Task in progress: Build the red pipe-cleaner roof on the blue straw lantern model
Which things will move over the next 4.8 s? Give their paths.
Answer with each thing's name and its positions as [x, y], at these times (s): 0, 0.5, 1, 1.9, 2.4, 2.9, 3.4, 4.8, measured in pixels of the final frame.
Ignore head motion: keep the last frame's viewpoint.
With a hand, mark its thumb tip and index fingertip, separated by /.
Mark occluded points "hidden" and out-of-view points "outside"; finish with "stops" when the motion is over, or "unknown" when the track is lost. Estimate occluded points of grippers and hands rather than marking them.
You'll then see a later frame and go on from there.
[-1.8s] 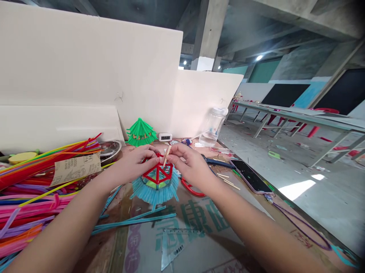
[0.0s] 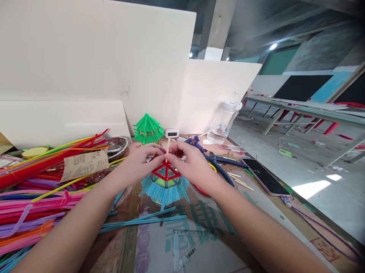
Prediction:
short wooden stick: [168, 149] [168, 148] [168, 149] [166, 151] [165, 148] [151, 139] [151, 135] [154, 139]
blue hot glue gun: [193, 141] [193, 141] [193, 141] [193, 141] [193, 141] [192, 138] [213, 106] hidden
left hand: [167, 155]/[167, 161] [167, 147]/[168, 147] [165, 152]/[163, 157] [168, 150]/[166, 150] [167, 148]/[164, 151] [155, 136]/[153, 141] [149, 129]/[150, 137] [153, 131]/[153, 142]
right hand: [166, 155]/[169, 158] [165, 155]/[169, 158] [165, 154]/[169, 157] [185, 137]/[184, 141] [202, 149]/[206, 147] [193, 145]/[194, 144] [202, 141]/[198, 142] [201, 157]/[203, 163]

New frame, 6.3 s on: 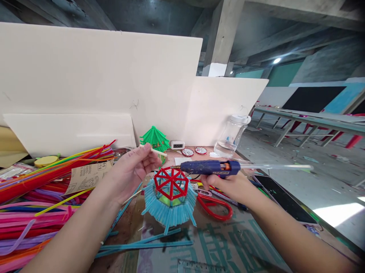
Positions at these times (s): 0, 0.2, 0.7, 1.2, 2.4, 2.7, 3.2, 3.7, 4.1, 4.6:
short wooden stick: [154, 151] [152, 150] [163, 160] stops
blue hot glue gun: [211, 168] [212, 167] [208, 173] [209, 177] [209, 177] [208, 178] [208, 178] [208, 179] [206, 179] [203, 181]
left hand: [153, 143]/[154, 155] [152, 144]/[153, 152] [164, 154]/[164, 160] [166, 158]/[166, 161] stops
right hand: [202, 176]/[208, 187] [206, 176]/[202, 181] [203, 182]/[201, 181] [204, 187]/[196, 177] [202, 187]/[196, 174] [202, 189]/[192, 175] [203, 189]/[196, 177] [204, 187]/[200, 178] [203, 188]/[193, 174] [202, 190]/[195, 179]

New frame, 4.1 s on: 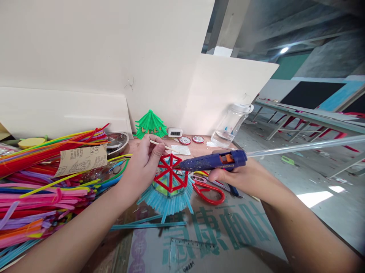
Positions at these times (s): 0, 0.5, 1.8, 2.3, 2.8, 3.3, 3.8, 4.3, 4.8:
short wooden stick: [161, 146] [161, 146] [160, 143] [160, 143] [160, 144] [159, 145] [164, 151] [168, 154] [167, 154]
blue hot glue gun: hidden hidden [237, 130] [197, 140] [194, 143] stops
left hand: [164, 142]/[163, 146] [164, 142]/[163, 146] [162, 140]/[160, 144] [165, 140]/[161, 144] [158, 133]/[159, 141] [158, 135]/[158, 142] [164, 143]/[166, 148] [166, 148]/[167, 154] [166, 148]/[165, 154]
right hand: [202, 174]/[191, 159] [200, 176]/[193, 165] [215, 140]/[211, 146] [194, 144]/[194, 144] [200, 149]/[200, 145] [199, 139]/[200, 145] [184, 160]/[186, 167] [180, 165]/[177, 170] [179, 166]/[174, 166]

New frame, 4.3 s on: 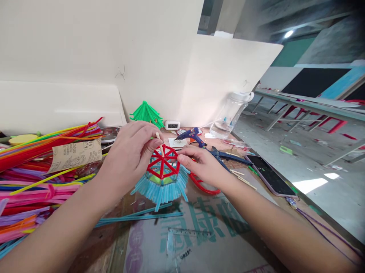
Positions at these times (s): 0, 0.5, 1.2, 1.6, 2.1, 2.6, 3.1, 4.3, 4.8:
short wooden stick: [161, 145] [160, 145] [160, 146] [160, 147] [159, 146] [159, 153] [159, 153] [157, 151] [155, 150]
blue lantern model with red frame: [162, 177] [162, 178] [161, 180] [160, 180] [159, 180] [157, 181] [157, 182] [152, 183] [151, 183]
left hand: [158, 138]/[160, 145] [159, 138]/[159, 145] [159, 139]/[158, 144] [161, 139]/[158, 147] [160, 140]/[159, 145] [151, 143]/[151, 129] [152, 186]/[150, 135] [148, 145]/[155, 150] [156, 154]/[157, 162]
right hand: [175, 156]/[172, 162] [174, 157]/[169, 158] [173, 159]/[168, 161] [172, 159]/[166, 161] [172, 157]/[166, 163] [190, 136]/[183, 136] [187, 82]/[172, 107] [156, 131]/[155, 139] [153, 133]/[150, 138]

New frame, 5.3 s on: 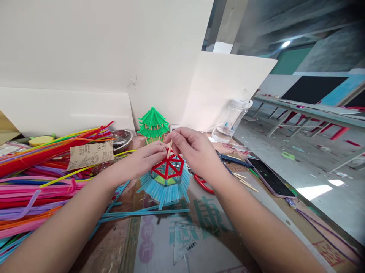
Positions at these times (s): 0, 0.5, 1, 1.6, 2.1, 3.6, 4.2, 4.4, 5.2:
left hand: [169, 153]/[173, 159] [170, 153]/[171, 161] [169, 154]/[171, 161] [169, 154]/[173, 158] [161, 142]/[162, 150] [169, 148]/[169, 145] [169, 151]/[172, 159] stops
right hand: [170, 133]/[166, 143] [170, 134]/[167, 148] [170, 138]/[165, 146] [171, 134]/[164, 139] [174, 132]/[168, 132] [171, 140]/[166, 138] [168, 140]/[166, 146] [169, 141]/[166, 149] [167, 142]/[164, 148]

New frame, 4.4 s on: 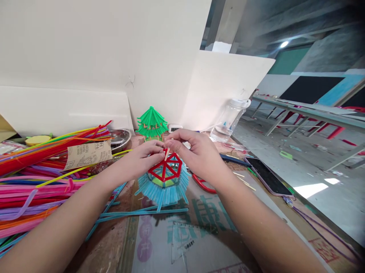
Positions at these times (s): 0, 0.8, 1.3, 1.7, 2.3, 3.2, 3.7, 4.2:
left hand: [168, 153]/[170, 159] [168, 152]/[171, 156] [137, 122]/[138, 136] [150, 136]/[145, 138] [159, 144]/[160, 144] [169, 153]/[172, 157] stops
right hand: [167, 140]/[164, 148] [165, 141]/[162, 147] [199, 114]/[195, 123] [196, 121]/[200, 128] [170, 139]/[164, 138] [167, 140]/[163, 146] [165, 141]/[162, 148] [180, 129]/[170, 131]

